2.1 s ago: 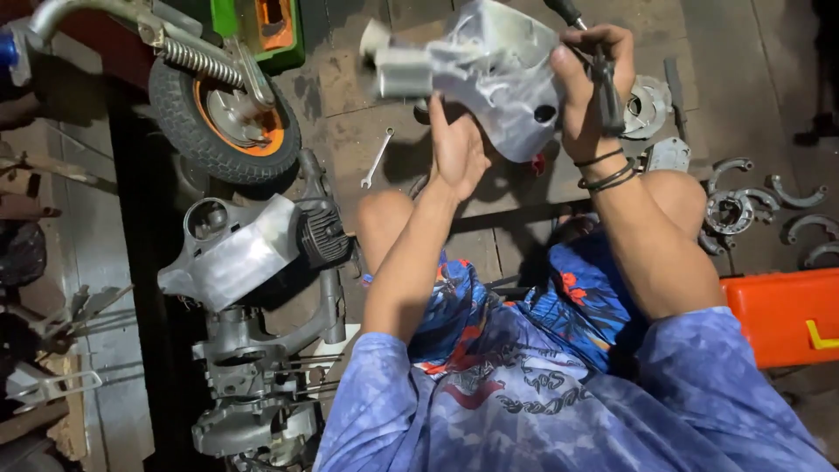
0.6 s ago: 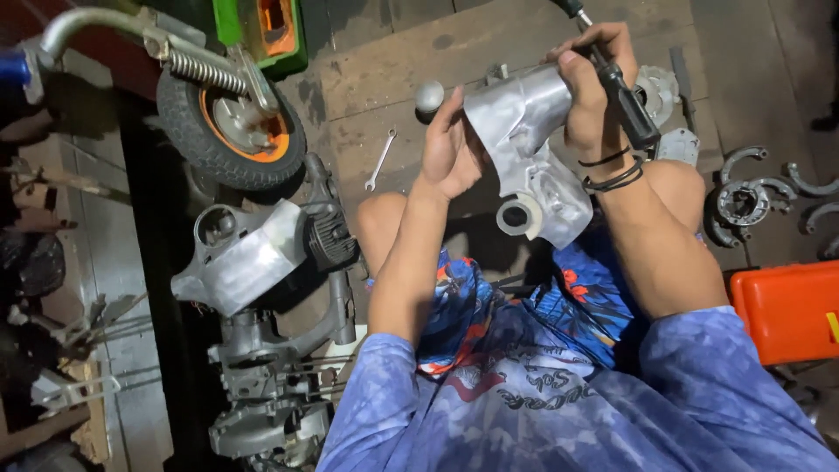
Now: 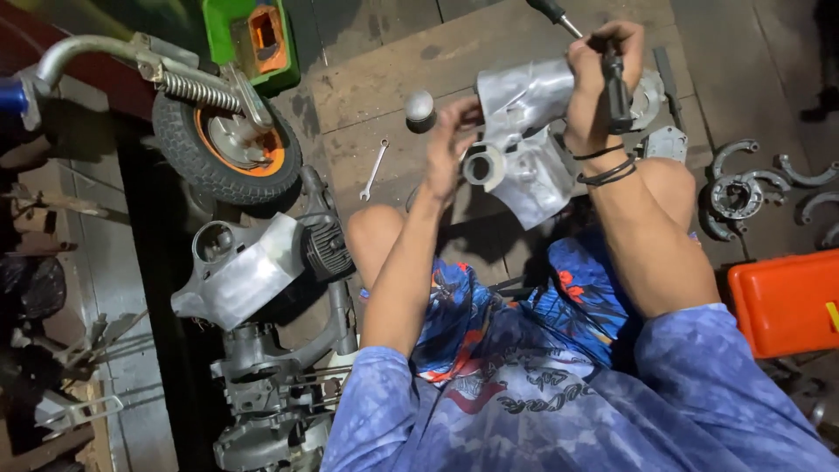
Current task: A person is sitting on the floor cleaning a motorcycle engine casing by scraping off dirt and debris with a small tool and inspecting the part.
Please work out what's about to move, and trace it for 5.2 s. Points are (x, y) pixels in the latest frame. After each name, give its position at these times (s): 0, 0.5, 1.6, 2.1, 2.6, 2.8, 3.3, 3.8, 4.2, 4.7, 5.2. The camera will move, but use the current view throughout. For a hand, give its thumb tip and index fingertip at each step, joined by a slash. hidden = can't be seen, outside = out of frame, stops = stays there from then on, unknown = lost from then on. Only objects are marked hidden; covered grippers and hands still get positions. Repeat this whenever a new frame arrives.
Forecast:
silver aluminium engine casing: (527, 135) (520, 130) (504, 137) (505, 145) (490, 147) (463, 148) (461, 162) (462, 171) (462, 173) (460, 179) (460, 181)
black-handled metal scraping file: (615, 89) (615, 81) (583, 100) (594, 101) (582, 107) (631, 107) (624, 135) (596, 168) (596, 172) (572, 179) (581, 178)
left hand: (443, 116)/(480, 101) (467, 137)/(481, 108) (450, 162)/(437, 70) (474, 174)/(459, 82) (464, 164)/(460, 87) (463, 163)/(461, 88) (423, 203)/(424, 146) (407, 223)/(408, 175) (408, 221)/(410, 180) (411, 222)/(414, 187) (412, 212)/(417, 184)
right hand: (581, 49)/(596, 32) (576, 51)/(588, 40) (539, 70)/(547, 57) (551, 73)/(566, 54) (547, 72)/(550, 57) (597, 62)/(551, 53) (552, 127)/(564, 121) (531, 160)/(535, 146) (531, 164)/(534, 151) (513, 164)/(515, 153) (524, 163)/(524, 151)

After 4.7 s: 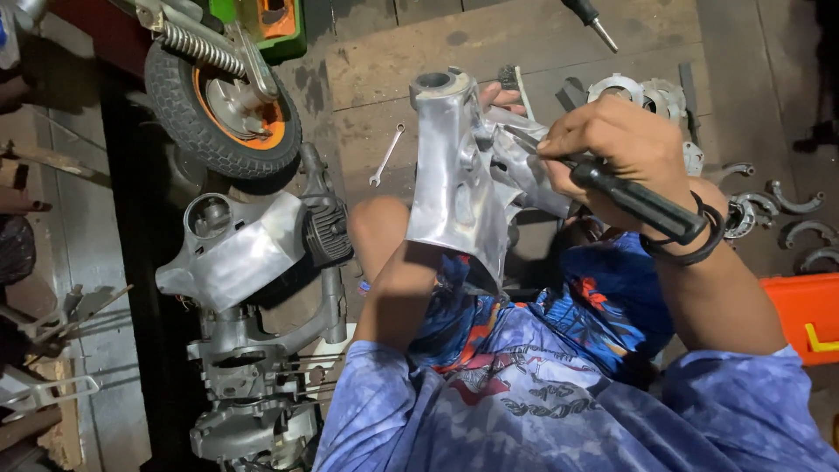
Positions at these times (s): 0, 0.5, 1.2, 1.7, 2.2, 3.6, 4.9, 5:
silver aluminium engine casing: (475, 177) (474, 179) (479, 184) (510, 216) (494, 222) (494, 228) (444, 167) (448, 163)
black-handled metal scraping file: (606, 184) (615, 184) (648, 183) (635, 202) (638, 216) (639, 220) (698, 158) (674, 152)
left hand: (420, 218)/(427, 182) (422, 207)/(429, 179) (498, 133)/(509, 105) (522, 160)/(503, 132) (505, 184)/(481, 144) (455, 204)/(494, 154) (465, 131)/(478, 109) (460, 129)/(472, 108)
right hand: (544, 164)/(549, 153) (555, 164)/(559, 152) (577, 179)/(580, 164) (568, 191)/(573, 182) (566, 209)/(576, 199) (569, 214)/(568, 203) (613, 124)/(620, 98) (621, 106)/(620, 89)

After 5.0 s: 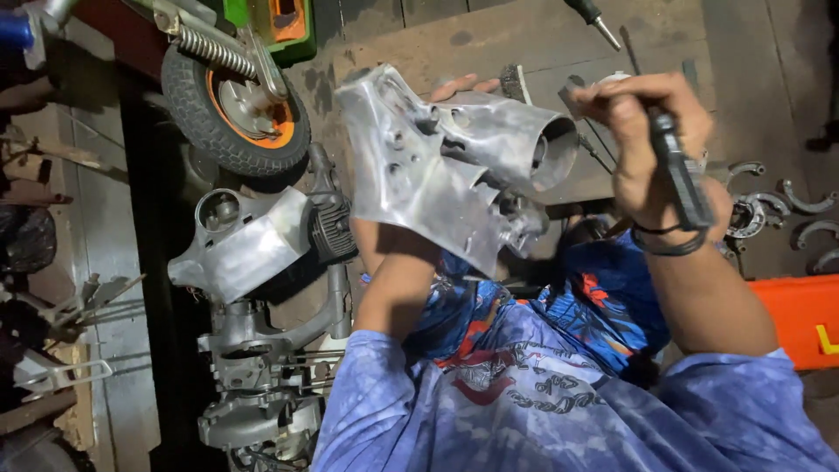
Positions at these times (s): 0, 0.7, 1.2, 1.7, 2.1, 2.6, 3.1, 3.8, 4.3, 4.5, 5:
silver aluminium engine casing: (448, 160) (489, 112) (501, 92) (470, 100) (456, 104) (440, 90) (441, 71) (363, 73) (435, 67) (442, 67) (454, 65)
black-handled metal scraping file: (669, 147) (600, 98) (605, 94) (624, 90) (648, 79) (622, 76) (615, 58) (603, 61) (591, 62) (590, 70) (550, 50)
left hand: (460, 127)/(472, 106) (431, 124)/(434, 110) (482, 163)/(471, 182) (418, 116)/(455, 105) (374, 121)/(411, 88) (411, 124)/(436, 116) (439, 122)/(451, 93) (364, 123)/(384, 88) (444, 121)/(435, 87) (448, 122)/(457, 104) (456, 125)/(462, 114)
right hand: (616, 102)/(616, 86) (549, 91)/(582, 51) (564, 79)/(600, 52) (584, 76)/(579, 52) (619, 97)/(647, 9) (636, 90)/(647, 3) (609, 82)/(619, 49) (600, 83)/(606, 47) (588, 84)/(589, 51) (590, 96)/(603, 74) (512, 93)/(554, 48)

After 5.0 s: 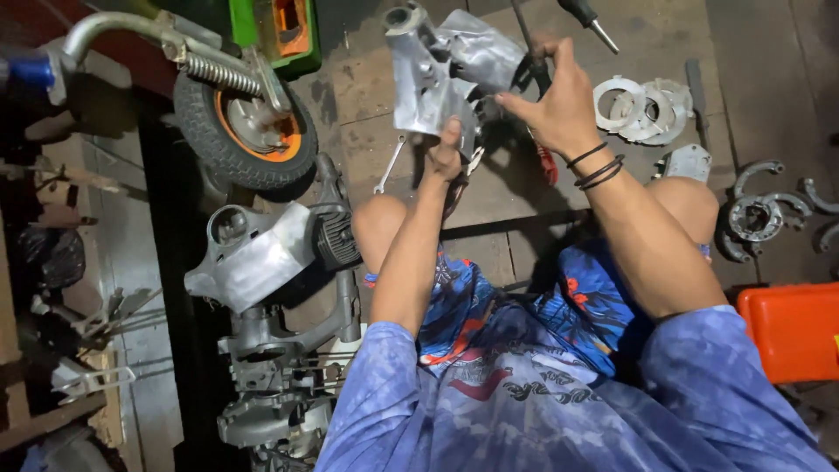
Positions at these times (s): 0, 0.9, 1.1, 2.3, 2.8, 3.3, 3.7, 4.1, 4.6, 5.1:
silver aluminium engine casing: (448, 72) (445, 80) (442, 81) (448, 90) (451, 91) (452, 90) (451, 93) (447, 96) (436, 97) (436, 96)
black-handled metal scraping file: (535, 55) (535, 75) (497, 90) (490, 113) (489, 107) (479, 101) (469, 104) (479, 119) (480, 122) (477, 107)
left hand: (454, 131)/(459, 119) (424, 67)/(378, 28) (422, 65)/(378, 27) (441, 76)/(398, 36) (442, 78)/(396, 40) (443, 79)/(399, 42) (438, 93)/(401, 46) (427, 96)/(390, 50) (410, 96)/(375, 51) (409, 86)/(373, 47)
right hand: (500, 99)/(539, 53) (530, 87)/(536, 64) (523, 117)/(511, 90) (519, 145)/(499, 110) (524, 132)/(501, 104) (512, 141)/(492, 98) (503, 134)/(485, 103) (501, 134)/(495, 113) (512, 143)/(493, 118) (499, 134)/(499, 106)

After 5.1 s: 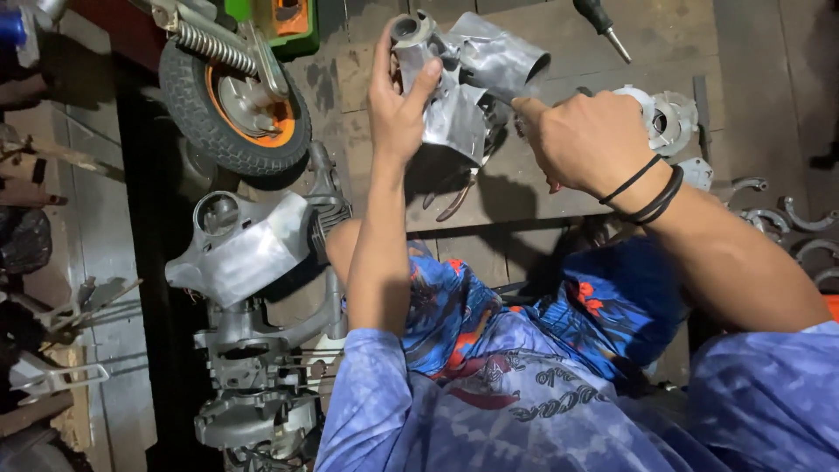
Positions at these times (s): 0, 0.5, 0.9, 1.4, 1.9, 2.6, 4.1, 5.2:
silver aluminium engine casing: (464, 81) (462, 78) (464, 79) (467, 79) (484, 82) (474, 79) (454, 74) (453, 77)
left hand: (437, 69)/(401, 23) (440, 67)/(404, 22) (442, 69)/(404, 23) (446, 71)/(407, 23) (472, 78)/(436, 24) (455, 65)/(418, 18) (423, 54)/(384, 14) (422, 59)/(385, 25)
right hand: (528, 127)/(529, 97) (544, 113)/(538, 84) (547, 117)/(530, 92) (538, 110)/(535, 101) (529, 106)/(530, 97) (554, 120)/(540, 96) (525, 112)/(528, 106) (526, 119)/(515, 105)

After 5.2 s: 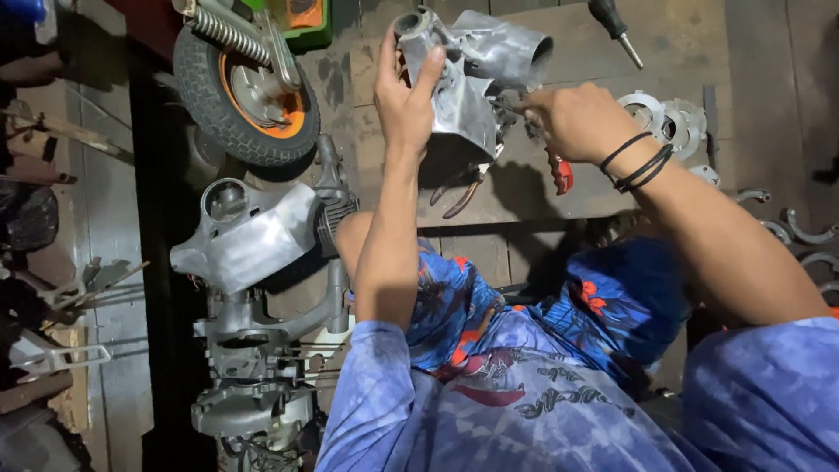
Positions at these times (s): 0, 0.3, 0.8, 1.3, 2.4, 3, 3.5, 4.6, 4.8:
silver aluminium engine casing: (469, 76) (467, 76) (464, 80) (463, 76) (412, 92) (406, 120) (412, 115) (444, 116) (448, 114)
black-handled metal scraping file: (522, 105) (516, 103) (513, 99) (518, 108) (522, 116) (513, 114) (524, 98) (532, 143) (534, 147)
left hand: (439, 57)/(403, 23) (436, 54)/(400, 19) (430, 55)/(395, 22) (427, 54)/(393, 23) (352, 79)/(345, 72) (338, 106)/(330, 108) (351, 99)/(339, 91) (377, 104)/(373, 80) (387, 99)/(379, 76)
right hand: (539, 121)/(528, 107) (532, 115)/(531, 109) (533, 107)/(531, 104) (533, 113)/(525, 106) (532, 130)/(544, 120) (515, 132)/(530, 120) (524, 113)/(528, 113) (520, 107)/(515, 124) (523, 107)/(520, 123)

